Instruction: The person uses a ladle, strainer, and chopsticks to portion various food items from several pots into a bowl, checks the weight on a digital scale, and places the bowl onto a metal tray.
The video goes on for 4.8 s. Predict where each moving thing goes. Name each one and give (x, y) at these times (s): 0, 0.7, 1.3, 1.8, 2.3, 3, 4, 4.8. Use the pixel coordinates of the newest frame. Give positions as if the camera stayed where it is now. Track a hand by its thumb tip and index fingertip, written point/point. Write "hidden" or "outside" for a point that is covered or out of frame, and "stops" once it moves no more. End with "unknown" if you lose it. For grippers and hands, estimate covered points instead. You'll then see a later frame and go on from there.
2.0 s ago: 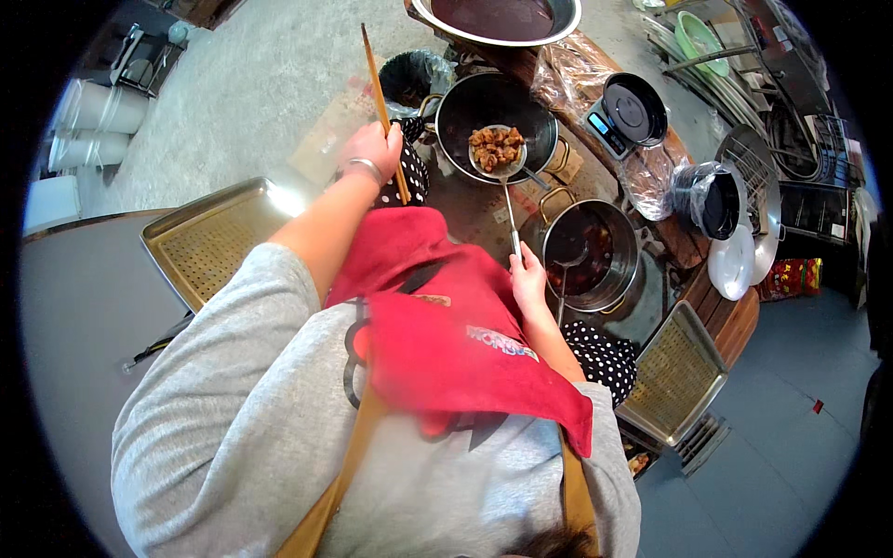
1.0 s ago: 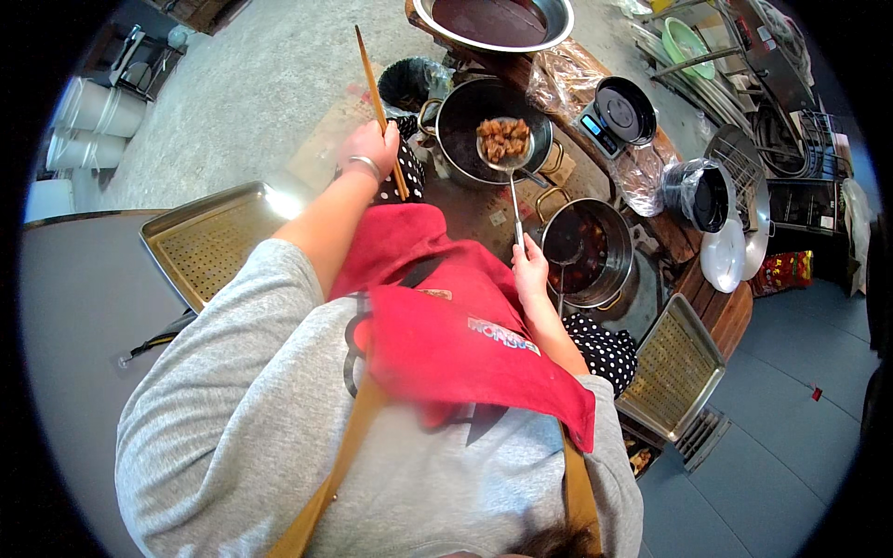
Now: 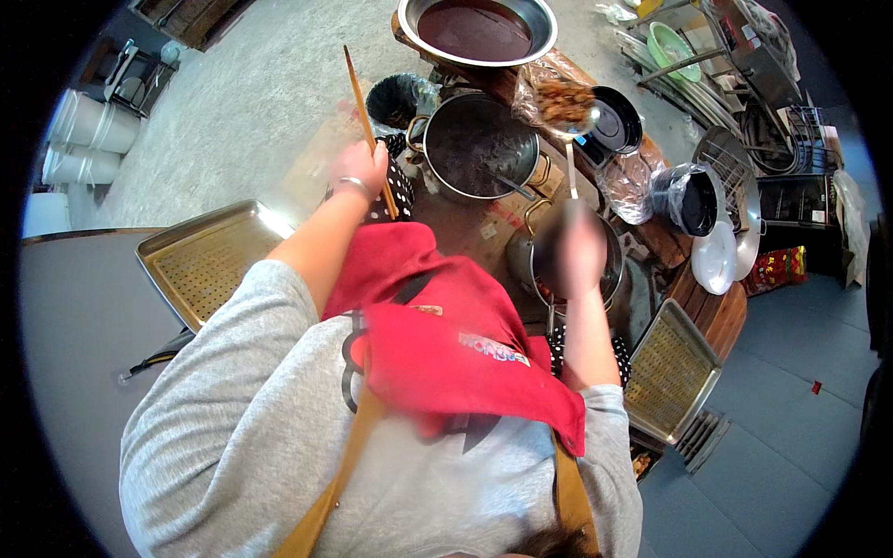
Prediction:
long wooden chopsticks: (370, 133) (376, 129) (366, 133) (361, 133) (377, 130) (508, 166) (634, 143) (555, 184)
metal strainer spoon: (569, 144) (651, 157) (547, 107) (438, 95) (491, 172) hidden (468, 172) (468, 172)
scoop of browned meat pieces: (565, 102) (610, 128) stops
left hand: (382, 144)/(369, 156) (387, 143)/(374, 154) (379, 145)/(368, 158) (376, 144)/(364, 159) (392, 142)/(377, 157) (514, 157)/(531, 178) (408, 160)/(406, 158) (408, 162)/(405, 158)
right hand: (580, 222)/(574, 213) (641, 203)/(650, 199) (565, 198)/(572, 179) (485, 173)/(473, 151) (511, 231)/(506, 210) (524, 170)/(527, 152) (653, 143)/(643, 144) (583, 187)/(571, 189)

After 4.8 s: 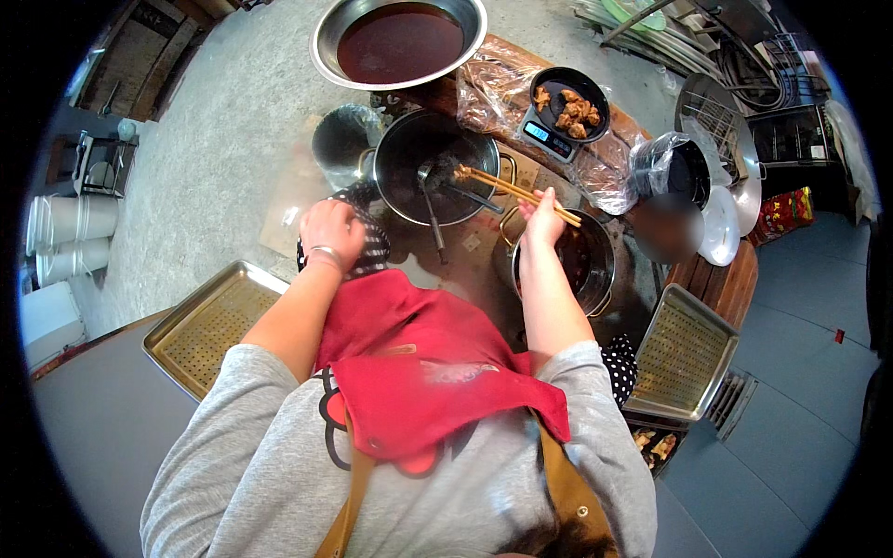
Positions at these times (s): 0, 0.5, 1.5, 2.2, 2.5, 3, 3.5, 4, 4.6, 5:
long wooden chopsticks: (519, 193) (527, 196) (598, 140) (631, 160) (465, 243) (309, 238) (312, 222) (302, 225) stops
metal strainer spoon: (543, 296) (543, 296) (543, 296) (543, 296) (543, 296) (541, 291) (580, 263) (579, 266) (570, 270) (554, 270)
left hand: (353, 221)/(349, 217) (352, 220)/(349, 216) (354, 220)/(350, 216) (358, 217)/(353, 216) (451, 222)/(469, 243) (318, 226)/(328, 239) (320, 211)/(330, 232) (306, 213)/(318, 234) stops
right hand: (551, 189)/(538, 193) (540, 186)/(534, 190) (608, 135)/(606, 131) (636, 164)/(635, 156) (471, 267)/(474, 253) (537, 316)/(539, 313) (577, 314)/(583, 293) (581, 307)/(585, 290) (571, 305)/(579, 297) (558, 300)/(558, 298)

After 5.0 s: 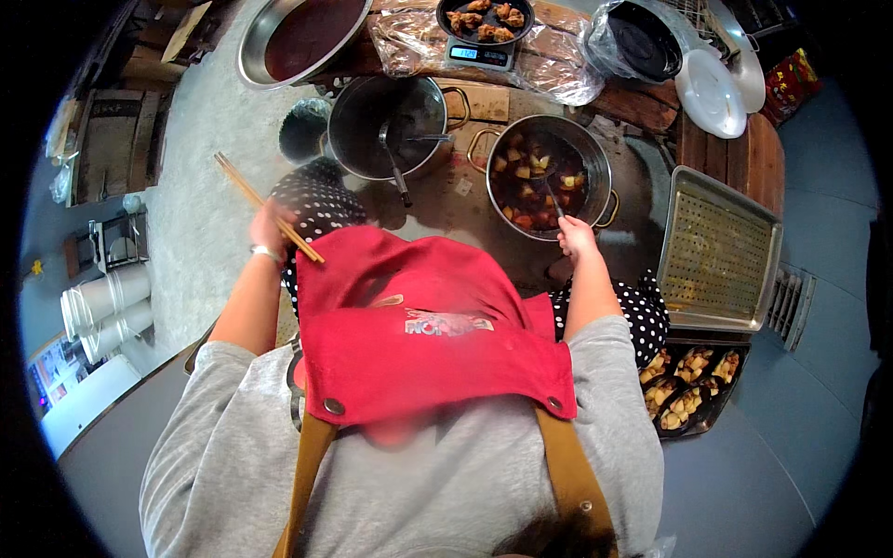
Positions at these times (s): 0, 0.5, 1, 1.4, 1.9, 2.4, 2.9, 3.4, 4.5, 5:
long wooden chopsticks: (268, 209) (277, 203) (300, 182) (306, 182) (311, 183) (314, 180) (311, 197) (320, 194) (308, 190) (306, 192)
metal strainer spoon: (550, 188) (550, 191) (544, 202) (549, 200) (554, 197) (574, 180) (576, 191) (569, 186) (530, 14) (565, 119)
scoop of yellow potato chunks: (529, 162) (539, 155) (545, 159) (553, 152) (557, 144) (577, 128) (579, 138) (575, 136) (478, 18) (478, 18)
left hand: (270, 198)/(283, 210) (281, 191)/(291, 204) (311, 184)/(321, 195) (316, 185)/(323, 195) (322, 185)/(327, 196) (326, 185)/(330, 199) (321, 199)/(325, 207) (328, 192)/(329, 200) (320, 198)/(318, 203) (317, 198)/(318, 204)
right hand: (561, 218)/(563, 217) (563, 237)/(564, 235) (548, 263)/(546, 256) (548, 269)/(545, 261) (552, 272)/(556, 259) (569, 267)/(571, 254) (556, 243)/(554, 238) (566, 247)/(567, 237) (550, 86)/(562, 67) (575, 214)/(586, 195)

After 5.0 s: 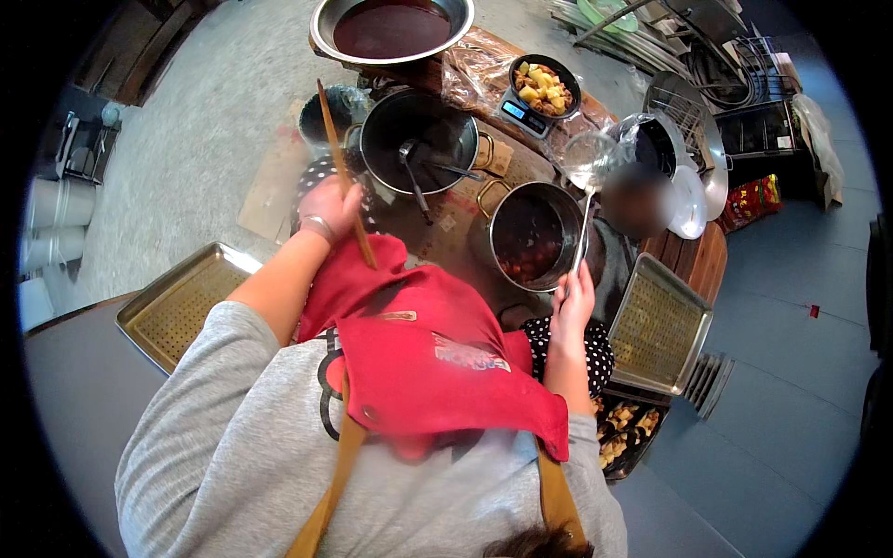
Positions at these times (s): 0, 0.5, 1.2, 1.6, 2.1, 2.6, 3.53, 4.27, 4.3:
metal strainer spoon: (589, 197) (542, 245) (527, 247) (524, 244) (523, 242) (529, 250) (591, 122) (592, 118) (592, 115)
right hand: (572, 271)/(580, 258) (537, 287)/(550, 277) (525, 282)/(530, 276) (524, 281)/(529, 273) (533, 280)/(535, 271) (545, 291)/(546, 282) (606, 223)/(606, 208) (594, 171)/(596, 163) (595, 170)/(597, 162)

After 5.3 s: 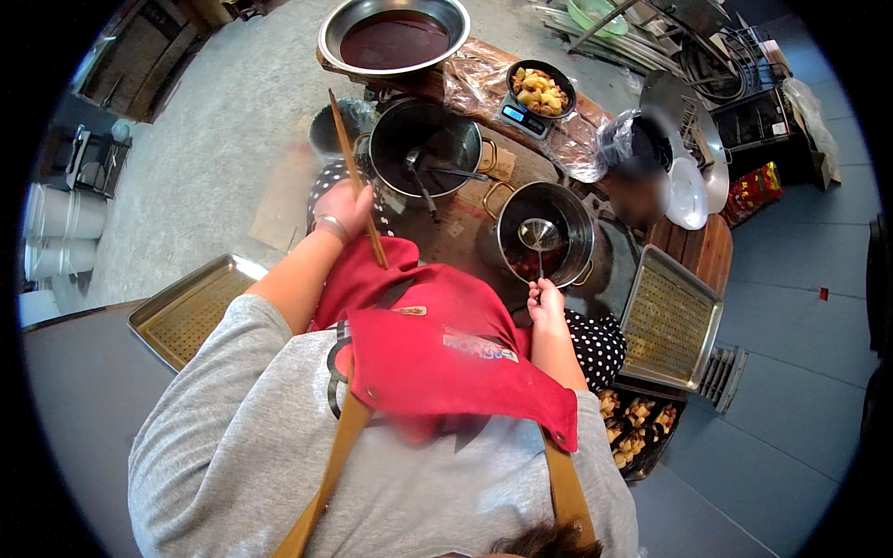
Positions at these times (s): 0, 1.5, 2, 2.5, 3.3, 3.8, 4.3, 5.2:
long wooden chopsticks: (356, 180) (599, 120) (589, 101) (609, 130) (559, 268) (573, 260) (371, 176) (344, 170)
steel ladle: (459, 173) (459, 173) (459, 173) (459, 173) (459, 173) (459, 173) (459, 173) (438, 178)
left hand: (370, 186)/(361, 195) (365, 181)/(363, 177) (364, 180)/(363, 175) (364, 180)/(362, 175) (363, 179)/(360, 175) (357, 181)/(354, 178) (358, 155)/(374, 165) (355, 172)/(347, 182)
right hand: (540, 280)/(543, 277) (603, 111)/(597, 116) (586, 92)/(588, 95) (622, 126)/(615, 129) (576, 269)/(569, 270) (586, 258)/(581, 260) (369, 185)/(362, 170) (451, 199)/(447, 195)

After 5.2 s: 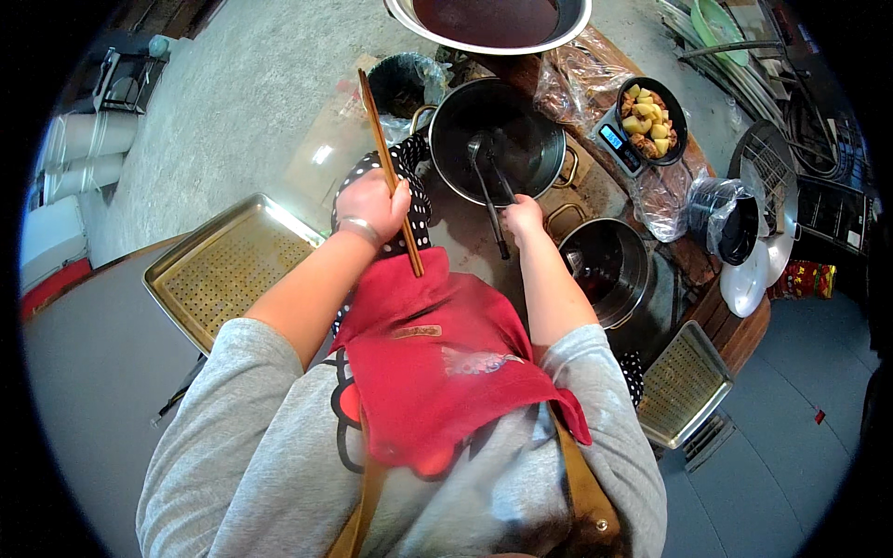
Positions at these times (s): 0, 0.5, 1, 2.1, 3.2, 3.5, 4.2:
steel ladle: (502, 179) (537, 160) (532, 156) (523, 188) (691, 183) (706, 183) (532, 168)
right hand: (511, 207)/(507, 200) (552, 214)/(561, 199) (548, 189)/(543, 189) (572, 247)/(563, 240) (702, 252)/(699, 242) (692, 267)/(703, 254) (554, 205)/(557, 198)

